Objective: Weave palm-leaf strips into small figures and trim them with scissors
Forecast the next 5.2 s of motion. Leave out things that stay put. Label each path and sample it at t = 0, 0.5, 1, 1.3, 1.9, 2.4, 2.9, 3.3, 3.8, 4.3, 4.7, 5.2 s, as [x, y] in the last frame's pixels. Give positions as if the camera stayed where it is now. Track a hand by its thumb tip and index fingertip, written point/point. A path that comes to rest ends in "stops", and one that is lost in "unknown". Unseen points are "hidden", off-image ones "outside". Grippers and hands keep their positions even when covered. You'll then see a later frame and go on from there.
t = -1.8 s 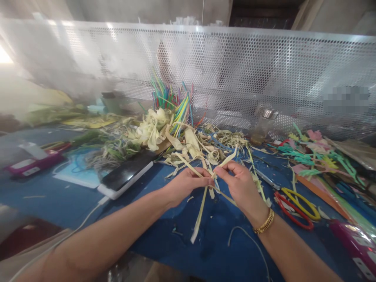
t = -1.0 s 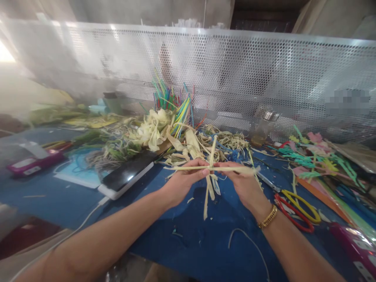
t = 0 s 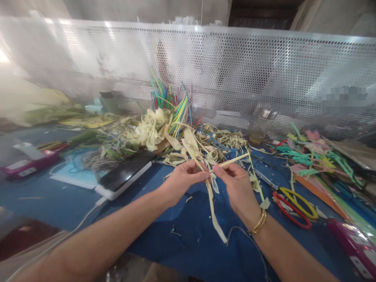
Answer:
woven pale palm-leaf strips: [210, 172] [209, 170] [206, 169] [210, 177] [209, 181] [209, 172] [207, 172] [208, 177] [210, 176] [205, 164] [209, 173] [209, 175]
left hand: [212, 175]/[209, 174] [203, 172]/[209, 169] [206, 168]/[210, 171] [211, 176]/[212, 178] [212, 186]/[206, 183] [213, 186]/[215, 170] [207, 173]/[210, 173] [212, 178]/[210, 184] [212, 179]/[214, 183] [206, 168]/[205, 166] [209, 171]/[213, 174] [212, 178]/[209, 181]
right hand: [214, 168]/[215, 170] [220, 167]/[223, 170] [217, 173]/[215, 167] [213, 170]/[212, 175] [215, 171]/[217, 177] [223, 163]/[222, 165] [217, 165]/[211, 165] [212, 175]/[212, 178] [218, 167]/[220, 170] [217, 168]/[217, 162] [216, 169]/[212, 168] [212, 172]/[212, 175]

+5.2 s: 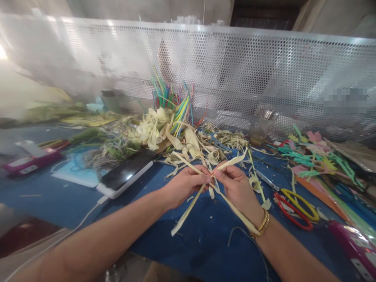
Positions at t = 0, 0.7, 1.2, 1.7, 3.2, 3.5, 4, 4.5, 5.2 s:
woven pale palm-leaf strips: [211, 175] [204, 164] [208, 167] [210, 165] [210, 168] [210, 170] [210, 171] [208, 165] [206, 166]
left hand: [215, 179]/[212, 181] [207, 169]/[207, 167] [211, 174]/[207, 175] [209, 170]/[209, 168] [209, 171]/[210, 163] [212, 175]/[211, 169] [211, 174]/[213, 173] [210, 169]/[211, 163] [203, 164]/[204, 161]
right hand: [214, 172]/[214, 175] [243, 154]/[241, 156] [216, 172]/[214, 173] [218, 173]/[216, 174] [216, 172]/[213, 172] [215, 173]/[212, 172] [214, 174]/[211, 174] [219, 168]/[217, 167] [214, 175]/[210, 175]

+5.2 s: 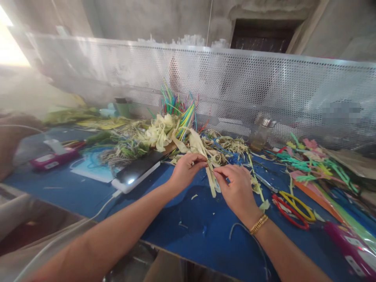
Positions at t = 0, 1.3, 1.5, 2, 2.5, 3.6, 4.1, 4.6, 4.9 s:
left hand: [207, 164]/[208, 162] [215, 173]/[213, 167] [215, 172]/[212, 168] [214, 170]/[211, 164] [215, 169]/[212, 166] [210, 175]/[213, 170] [214, 173]/[215, 167] [215, 176]/[220, 166] [212, 170]/[218, 164]

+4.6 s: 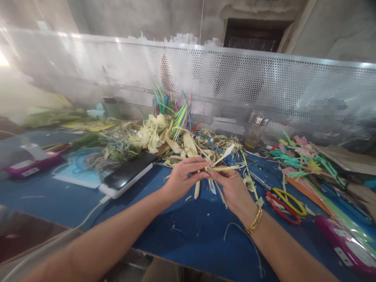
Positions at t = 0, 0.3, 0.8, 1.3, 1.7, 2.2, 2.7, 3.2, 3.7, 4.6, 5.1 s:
woven pale palm-leaf strips: [209, 168] [206, 168] [206, 168] [200, 162] [203, 166] [206, 171] [208, 171] [210, 168] [210, 168] [202, 163] [203, 168]
left hand: [209, 177]/[214, 166] [206, 170]/[212, 164] [207, 171]/[214, 166] [200, 162]/[201, 154] [203, 168]/[205, 161] [208, 173]/[205, 170] [208, 176]/[207, 175] [208, 179]/[211, 164] [207, 172]/[211, 164] [202, 162]/[202, 160] [206, 169]/[205, 167]
right hand: [208, 172]/[207, 169] [208, 173]/[206, 169] [206, 173]/[206, 170] [230, 165]/[229, 153] [213, 176]/[202, 171] [209, 171]/[211, 176] [206, 176]/[207, 174] [209, 171]/[211, 170] [209, 170]/[208, 170] [203, 183]/[195, 183] [205, 173]/[204, 182]

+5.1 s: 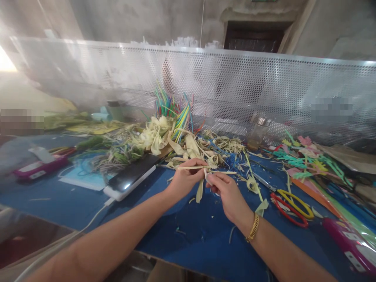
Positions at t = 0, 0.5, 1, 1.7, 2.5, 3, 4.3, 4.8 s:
right hand: [208, 175]/[207, 184] [212, 176]/[213, 183] [211, 171]/[211, 181] [214, 179]/[216, 184] [212, 171]/[211, 180] [212, 175]/[213, 175] [215, 169]/[210, 178] [204, 179]/[202, 187]

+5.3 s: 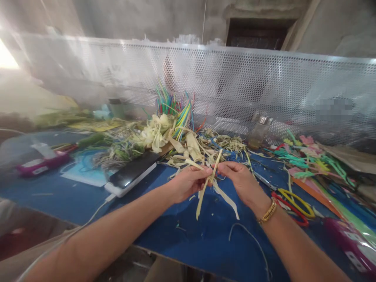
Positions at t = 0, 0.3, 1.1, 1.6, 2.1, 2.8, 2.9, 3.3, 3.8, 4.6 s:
woven pale palm-leaf strips: [211, 178] [211, 179] [208, 165] [210, 174] [210, 169] [212, 158] [212, 158] [206, 164] [208, 177] [211, 168]
left hand: [214, 172]/[214, 176] [216, 177]/[213, 179] [207, 165]/[210, 164] [213, 171]/[213, 179] [208, 167]/[212, 172] [209, 171]/[209, 162] [205, 160]/[210, 162] [208, 162]/[214, 163] [213, 171]/[213, 191] [214, 174]/[216, 166]
right hand: [219, 166]/[215, 167] [219, 165]/[220, 169] [209, 174]/[211, 174] [215, 167]/[213, 173] [226, 159]/[224, 163] [231, 161]/[233, 159] [229, 161]/[230, 160] [221, 165]/[219, 165] [215, 168]/[207, 171] [224, 162]/[228, 162]

